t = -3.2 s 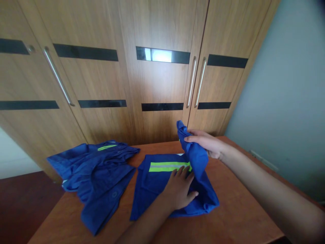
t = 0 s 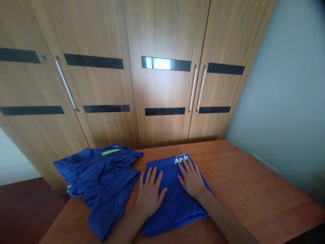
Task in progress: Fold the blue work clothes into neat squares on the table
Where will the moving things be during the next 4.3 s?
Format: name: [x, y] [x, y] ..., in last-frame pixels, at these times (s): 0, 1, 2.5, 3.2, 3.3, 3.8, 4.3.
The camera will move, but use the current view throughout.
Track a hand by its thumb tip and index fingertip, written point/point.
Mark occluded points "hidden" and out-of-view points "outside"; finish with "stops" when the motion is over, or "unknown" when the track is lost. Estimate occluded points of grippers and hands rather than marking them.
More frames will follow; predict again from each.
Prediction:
bright blue work jacket with white lettering: [173, 195] [192, 175] [219, 160] stops
dark blue buttoned work jacket: [101, 182] [101, 182] [100, 176] [129, 182] [150, 183] [163, 187] [163, 186]
left hand: [165, 189]/[163, 172] [182, 195]/[183, 178] [144, 160]/[140, 151] [135, 172]/[131, 161] [148, 174]/[147, 163] [162, 176]/[166, 170] [155, 171]/[160, 165]
right hand: [179, 176]/[179, 164] [199, 170]/[201, 161] [185, 172]/[183, 163] [183, 175]/[181, 166] [183, 172]/[181, 165] [185, 170]/[183, 164] [187, 169]/[183, 168]

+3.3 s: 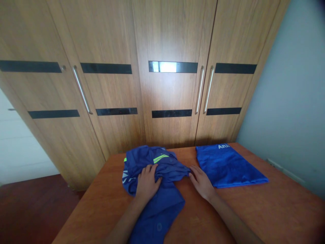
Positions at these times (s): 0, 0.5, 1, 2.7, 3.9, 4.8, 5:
dark blue buttoned work jacket: [157, 184] [171, 190] [170, 189] [142, 196] [149, 193] [163, 201] [164, 201]
left hand: [156, 176]/[154, 165] [170, 178]/[174, 173] [163, 173]/[167, 167] unknown
right hand: [191, 175]/[189, 168] [193, 174]/[191, 167] [195, 172]/[191, 172] [191, 175]/[189, 177] [198, 145]/[193, 142] [202, 158]/[198, 158] [190, 158]/[187, 156]

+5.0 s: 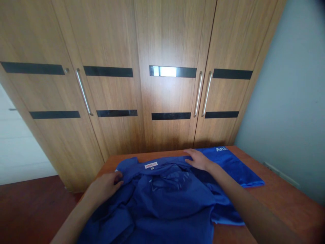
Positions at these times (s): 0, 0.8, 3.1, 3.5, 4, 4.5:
dark blue buttoned work jacket: [161, 202] [162, 208] [162, 211] stops
left hand: [123, 181]/[120, 180] [125, 199]/[124, 196] [121, 192]/[122, 192] [127, 188]/[122, 194] [128, 193]/[129, 191] [128, 201]/[125, 206]
right hand: [188, 160]/[185, 158] [203, 194]/[207, 199] [204, 176]/[206, 176] [198, 178]/[193, 171] [202, 181]/[200, 180] [201, 184]/[198, 182]

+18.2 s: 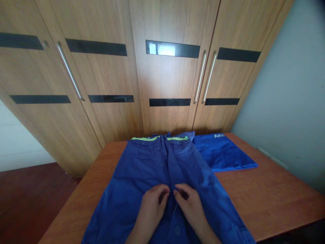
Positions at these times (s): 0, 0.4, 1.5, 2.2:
left hand: [166, 194]/[172, 195] [166, 193]/[171, 195] [166, 191]/[168, 195] [163, 195]/[165, 198]

